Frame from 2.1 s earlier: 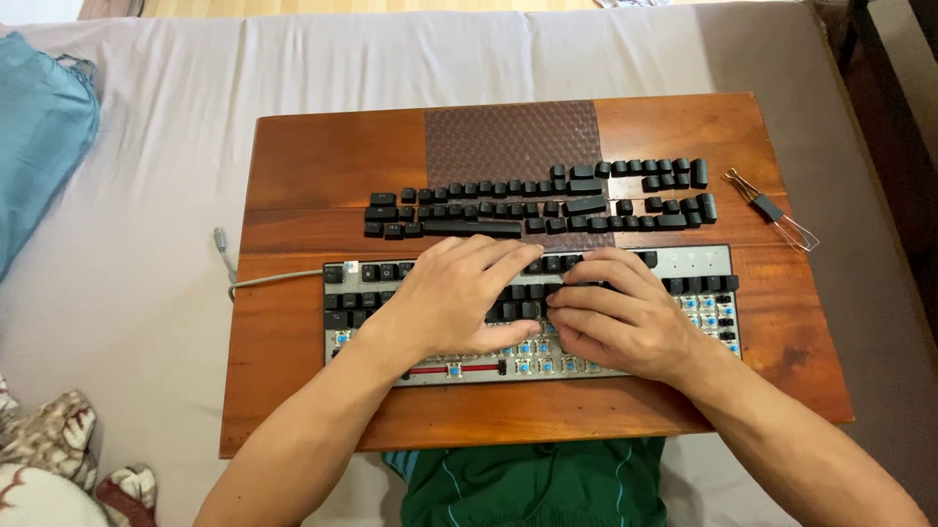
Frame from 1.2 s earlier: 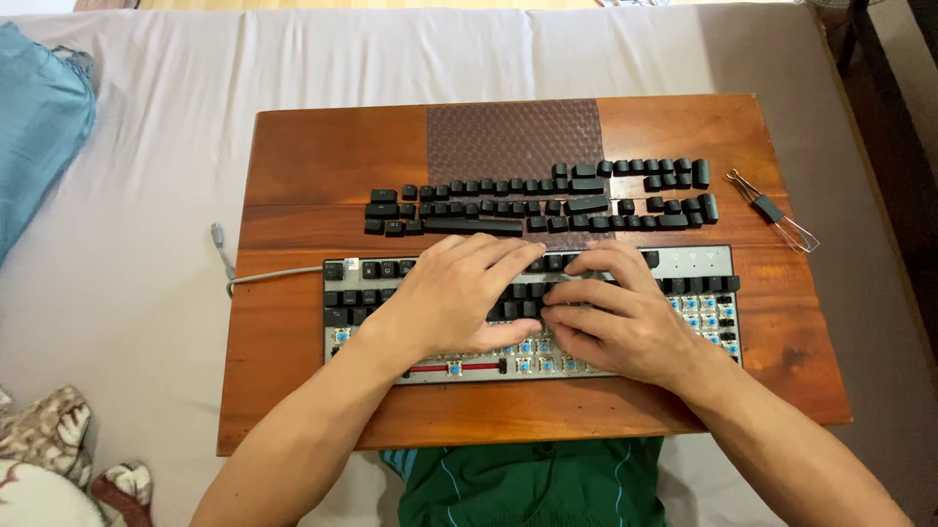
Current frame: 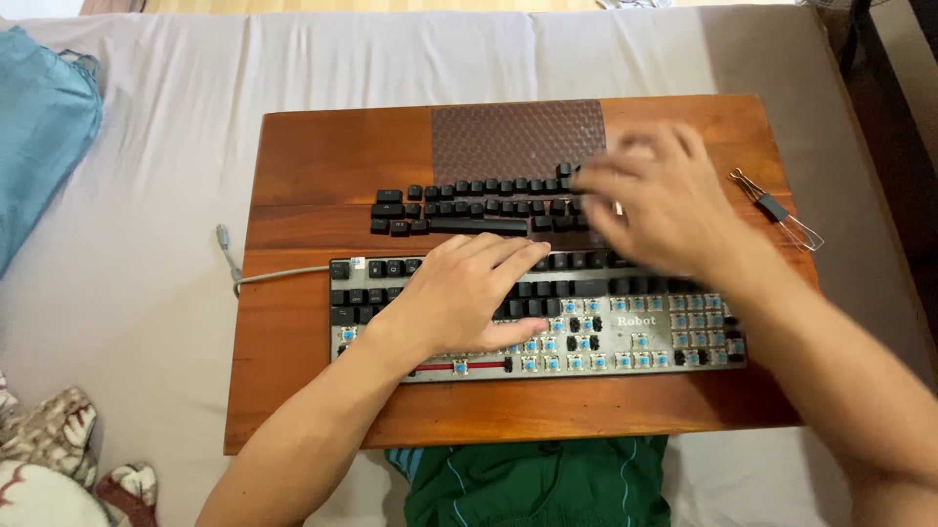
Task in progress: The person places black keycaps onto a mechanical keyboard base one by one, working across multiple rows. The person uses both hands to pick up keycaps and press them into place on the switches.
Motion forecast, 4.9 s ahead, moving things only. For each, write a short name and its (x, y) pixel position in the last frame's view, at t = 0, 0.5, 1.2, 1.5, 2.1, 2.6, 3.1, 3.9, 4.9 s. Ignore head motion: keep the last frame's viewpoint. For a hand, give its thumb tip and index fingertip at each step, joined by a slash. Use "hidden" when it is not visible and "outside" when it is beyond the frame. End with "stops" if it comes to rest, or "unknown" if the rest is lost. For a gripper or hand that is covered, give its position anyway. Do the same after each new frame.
small black keycap: (564, 170) (561, 159) (571, 251) (576, 306) (575, 307) (573, 307) hidden hidden hidden
wide black keycap: (591, 168) (591, 168) (591, 168) (591, 168) (591, 168) (591, 168) (590, 167) (614, 300) hidden
left hand: (542, 328)/(544, 250) (542, 326)/(543, 250) (542, 325)/(543, 248) (545, 325)/(546, 247) (545, 327)/(546, 248) (567, 204)/(565, 174) (585, 169)/(597, 162) (605, 320)/(614, 314) (574, 338)/(594, 299)
right hand: (584, 196)/(576, 179) (555, 150)/(563, 152) (570, 316)/(583, 307) (576, 319)/(581, 318) (576, 316)/(581, 315) (578, 316)/(578, 312) (579, 316)/(578, 307) (625, 314)/(622, 313) (619, 317)/(609, 308)

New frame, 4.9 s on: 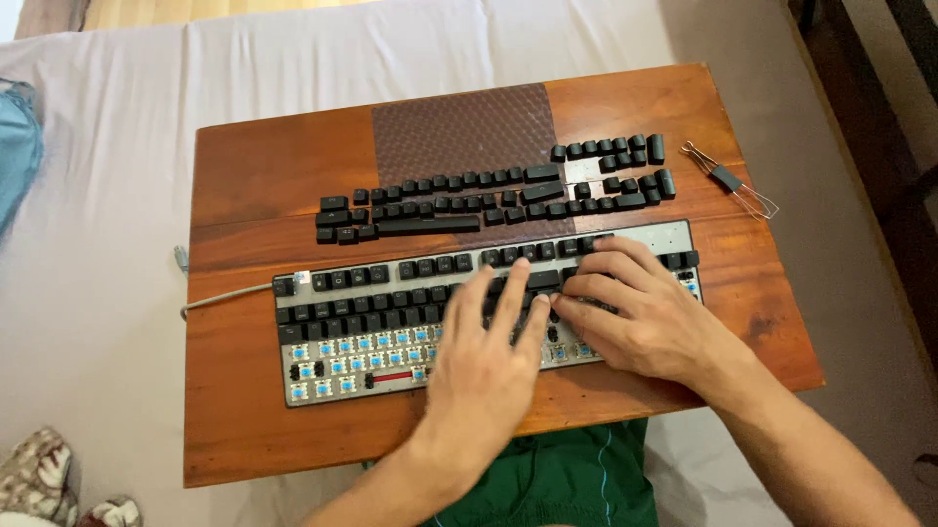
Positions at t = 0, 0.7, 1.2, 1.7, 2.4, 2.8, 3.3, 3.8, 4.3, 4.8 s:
small black keycap: (558, 152) (558, 151) (566, 208) (577, 291) (575, 290) hidden hidden hidden hidden hidden
small black keycap: (575, 151) (575, 151) (575, 151) (575, 151) (575, 151) (575, 151) (580, 150) (606, 266) (603, 289) hidden
left hand: (528, 336)/(544, 294) (553, 342)/(555, 305) (552, 338)/(559, 304) (552, 338)/(559, 302) (549, 340)/(558, 303) (551, 340)/(558, 302) (571, 344)/(580, 305) (568, 345)/(575, 301) (575, 342)/(583, 303) (580, 355)/(596, 300)
right hand: (567, 313)/(557, 303) (552, 150)/(549, 150) (587, 279)/(588, 270) (586, 313)/(580, 304) (576, 306)/(580, 299) (572, 305)/(578, 305) (578, 152)/(571, 156) (613, 274)/(605, 253) (612, 304)/(606, 295) (604, 300)/(611, 298)

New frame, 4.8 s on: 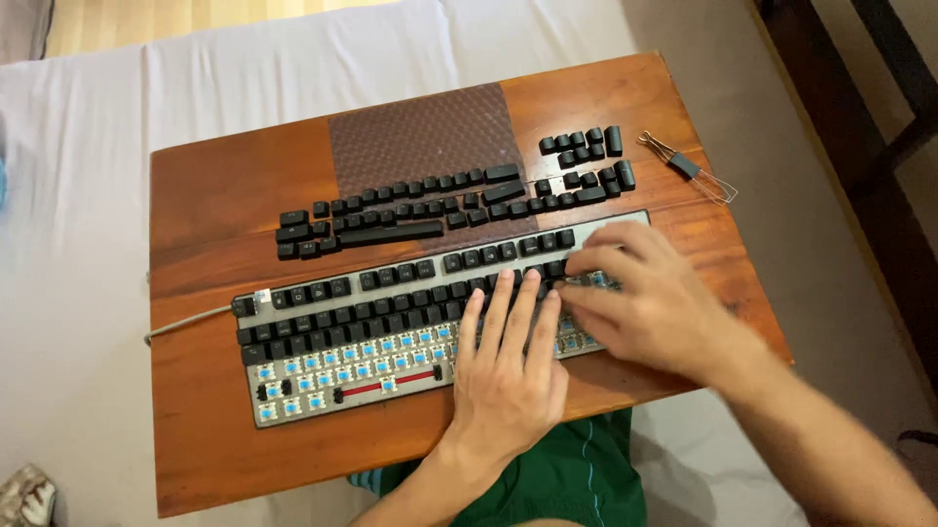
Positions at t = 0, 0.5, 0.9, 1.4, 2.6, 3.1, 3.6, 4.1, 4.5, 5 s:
small black keycap: (547, 145) (547, 141) (549, 168) (580, 277) stops
small black keycap: (563, 142) (563, 142) (563, 142) (563, 142) (563, 142) (549, 130) (589, 196) (607, 270) stops
left hand: (543, 351)/(555, 296) (566, 352)/(566, 302) (563, 350)/(561, 301) (564, 347)/(566, 304) (583, 356)/(588, 309) (582, 356)/(587, 309) (587, 357)/(587, 301) (594, 346)/(587, 276) (584, 268)/(572, 194) (562, 138)/(551, 113)
right hand: (563, 295)/(570, 292) (553, 146)/(545, 147) (557, 165)/(556, 172) (596, 284)/(585, 280) (588, 147)/(576, 148) (553, 117)/(531, 134) (586, 202)/(590, 202) (619, 291)/(612, 280) (628, 285)/(610, 279) (640, 280)/(609, 277)

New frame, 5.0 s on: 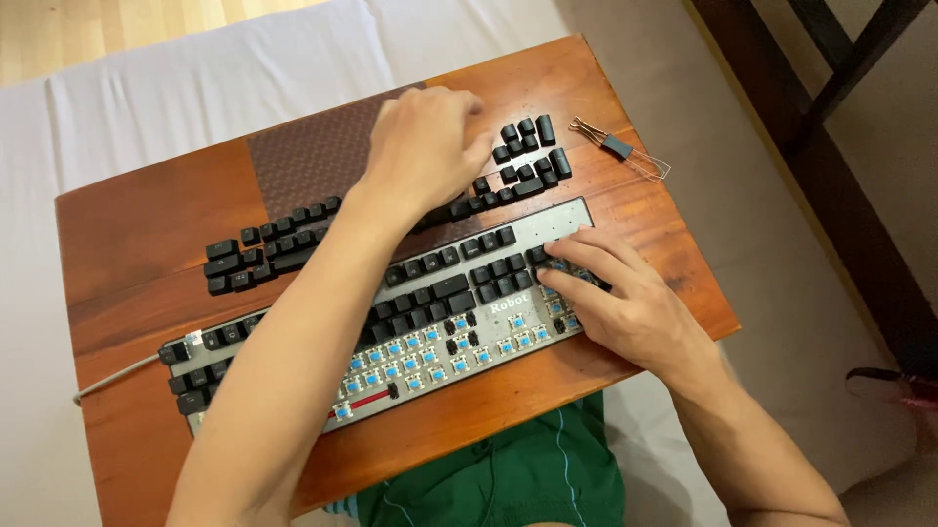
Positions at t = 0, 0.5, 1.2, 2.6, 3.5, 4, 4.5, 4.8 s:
small black keycap: (509, 133) (509, 130) hidden (569, 256) (560, 265) stops
small black keycap: (526, 127) (526, 127) (526, 127) (526, 127) (526, 127) (526, 127) (512, 105) (527, 139)
left hand: (489, 135)/(476, 109) (499, 127)/(511, 126) (527, 165)/(516, 161) (563, 263)/(563, 262) (567, 329)/(553, 278) stops
right hand: (579, 272)/(548, 273) (567, 278)/(555, 276) (597, 261)/(596, 248) (579, 263)/(572, 263) (589, 265)/(562, 271) (560, 133)/(536, 126) (518, 95)/(515, 112) (565, 187)/(566, 170)

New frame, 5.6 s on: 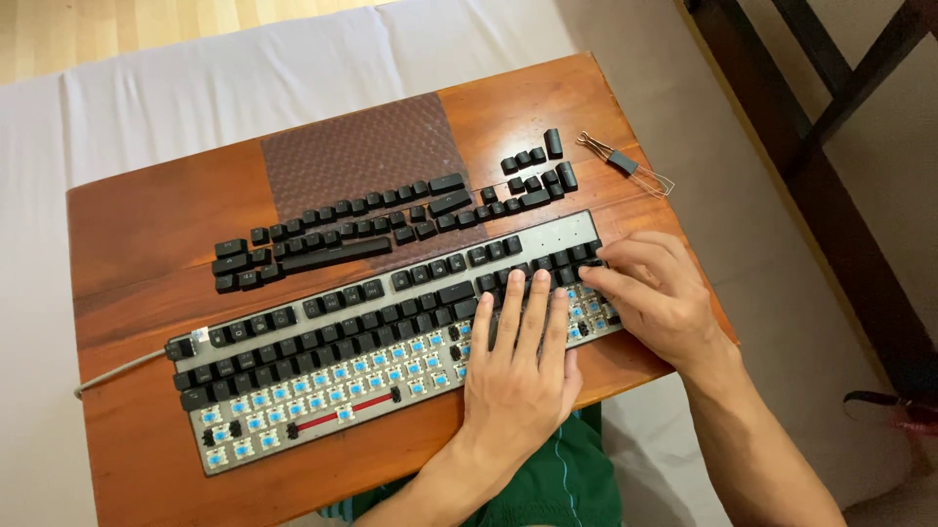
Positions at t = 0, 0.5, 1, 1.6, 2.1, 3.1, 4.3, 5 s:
long black keycap: (553, 143) (553, 143) (545, 139) (550, 127) (607, 272) (599, 276) stops
small black keycap: (538, 155) (538, 155) (538, 155) (538, 155) (538, 155) (538, 155) (535, 151) (589, 285)
right hand: (607, 265)/(587, 271) (598, 271)/(586, 275) (547, 142)/(548, 130) (561, 138)/(549, 117) (621, 280)/(609, 245) (627, 294)/(603, 279) (536, 138)/(530, 138) (609, 285)/(592, 277)

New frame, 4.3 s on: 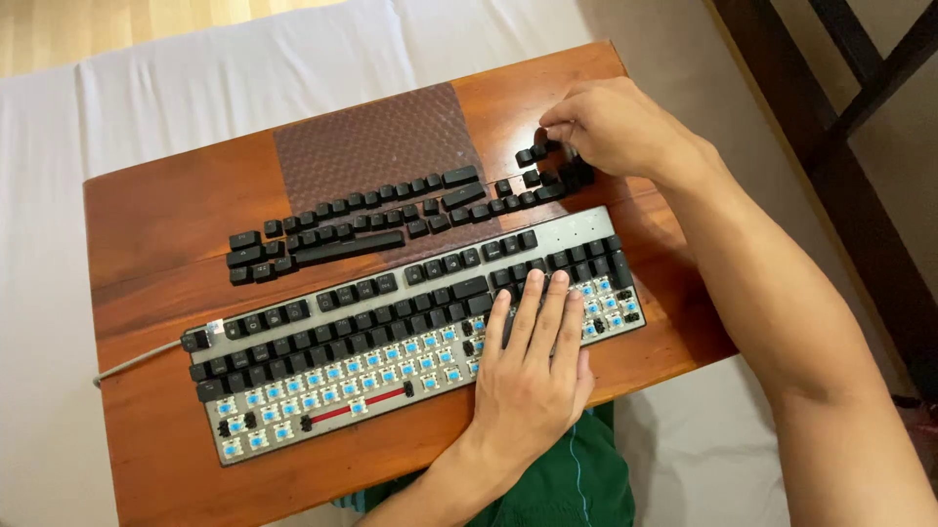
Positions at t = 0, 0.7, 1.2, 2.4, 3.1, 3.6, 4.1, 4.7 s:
small black keycap: (551, 142) (607, 281) stops
small black keycap: (538, 151) (538, 151) (538, 151) (547, 137) (587, 288) stops
right hand: (553, 129)/(546, 129) (628, 280)/(611, 272) (637, 285)/(611, 286) (553, 134)/(549, 129) (608, 290)/(592, 284) (612, 290)/(593, 293) (605, 289)/(594, 289) (523, 145)/(517, 145)

